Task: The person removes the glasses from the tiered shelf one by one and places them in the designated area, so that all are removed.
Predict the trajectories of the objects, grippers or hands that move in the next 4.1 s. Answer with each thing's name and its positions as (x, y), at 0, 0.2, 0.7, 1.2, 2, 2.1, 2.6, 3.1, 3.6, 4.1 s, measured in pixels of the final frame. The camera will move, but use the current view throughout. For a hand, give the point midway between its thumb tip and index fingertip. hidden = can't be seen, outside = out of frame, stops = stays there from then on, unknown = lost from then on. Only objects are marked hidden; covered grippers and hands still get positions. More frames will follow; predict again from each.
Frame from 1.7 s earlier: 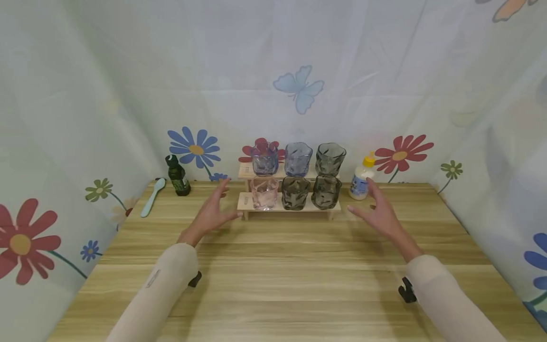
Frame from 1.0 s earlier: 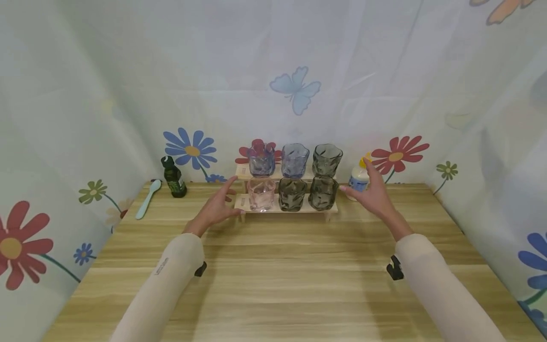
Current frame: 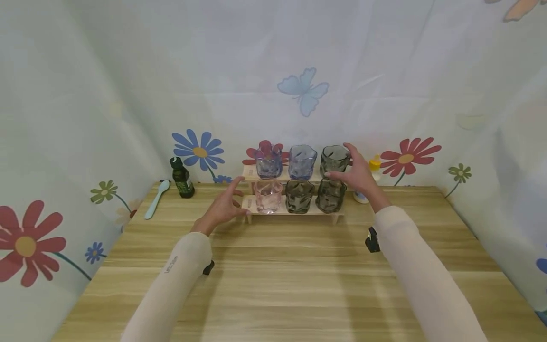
smoky green faceted glass: (334, 161) (334, 161) (333, 161) (333, 161) (334, 158) (335, 158) (342, 158) (357, 165) (363, 175) (367, 191)
right hand: (329, 158) (327, 157) (322, 157) (322, 156) (323, 153) (324, 153) (331, 152) (346, 160) (351, 169) (356, 183)

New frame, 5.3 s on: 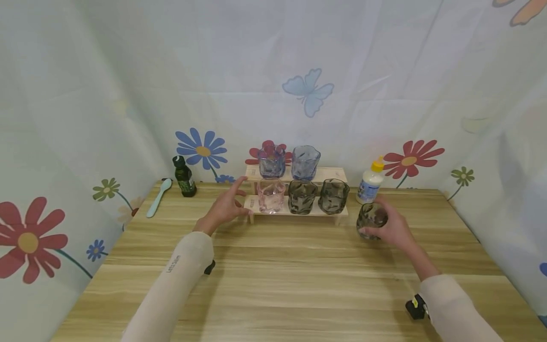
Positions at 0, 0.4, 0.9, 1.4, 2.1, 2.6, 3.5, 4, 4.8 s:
right hand: (359, 212) (358, 216) (359, 217) (360, 219) (363, 197) (341, 174) (308, 160) (296, 158) (291, 159)

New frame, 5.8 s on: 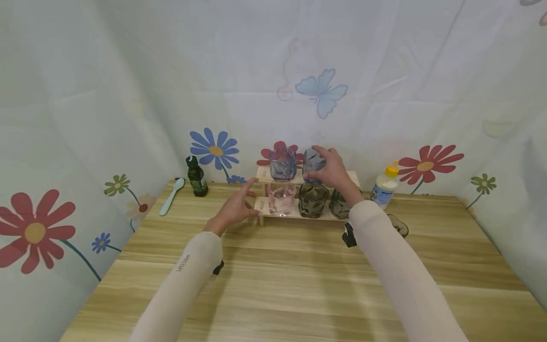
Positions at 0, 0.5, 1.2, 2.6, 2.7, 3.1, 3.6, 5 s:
pale blue faceted glass: (315, 165) (321, 161) (350, 162) (406, 191) (411, 195) (420, 204) (428, 214) (424, 233)
right hand: (303, 160) (309, 156) (338, 158) (390, 187) (394, 190) (407, 196) (413, 207) (406, 227)

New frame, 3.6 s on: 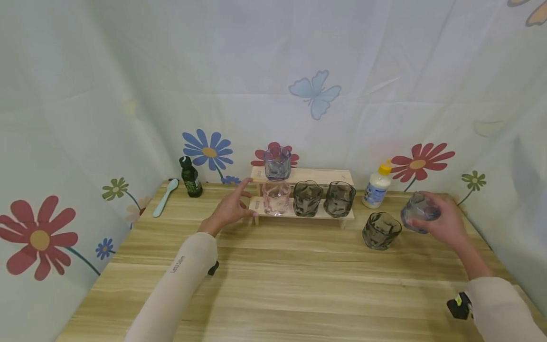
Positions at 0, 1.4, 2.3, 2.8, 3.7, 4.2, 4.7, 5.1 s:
pale blue faceted glass: (420, 213) (415, 231) stops
right hand: (406, 205) (399, 224) (402, 206) (363, 176) (302, 157) (282, 157) (268, 159) (265, 159)

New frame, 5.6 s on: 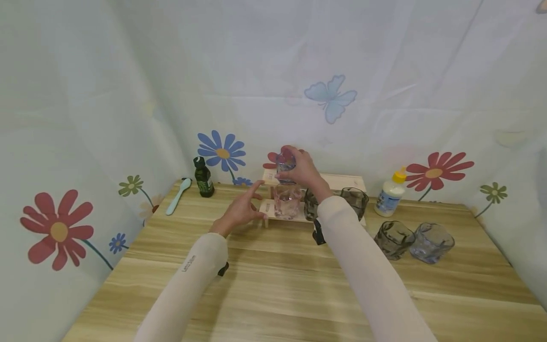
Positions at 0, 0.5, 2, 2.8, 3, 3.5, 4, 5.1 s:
pale blue faceted glass: (287, 167) (288, 167) (324, 164) (372, 174) (385, 176) (414, 185) (441, 198) (471, 229)
right hand: (274, 162) (275, 162) (313, 158) (358, 165) (371, 168) (400, 176) (430, 185) (462, 217)

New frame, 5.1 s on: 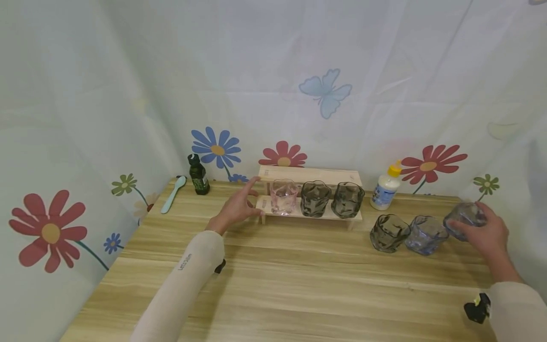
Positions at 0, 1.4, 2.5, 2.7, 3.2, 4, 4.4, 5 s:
pale blue faceted glass: (464, 221) (456, 235) (461, 237) stops
right hand: (456, 209) (449, 225) (451, 210) (436, 197) (389, 188) (348, 191) (338, 193) (335, 192)

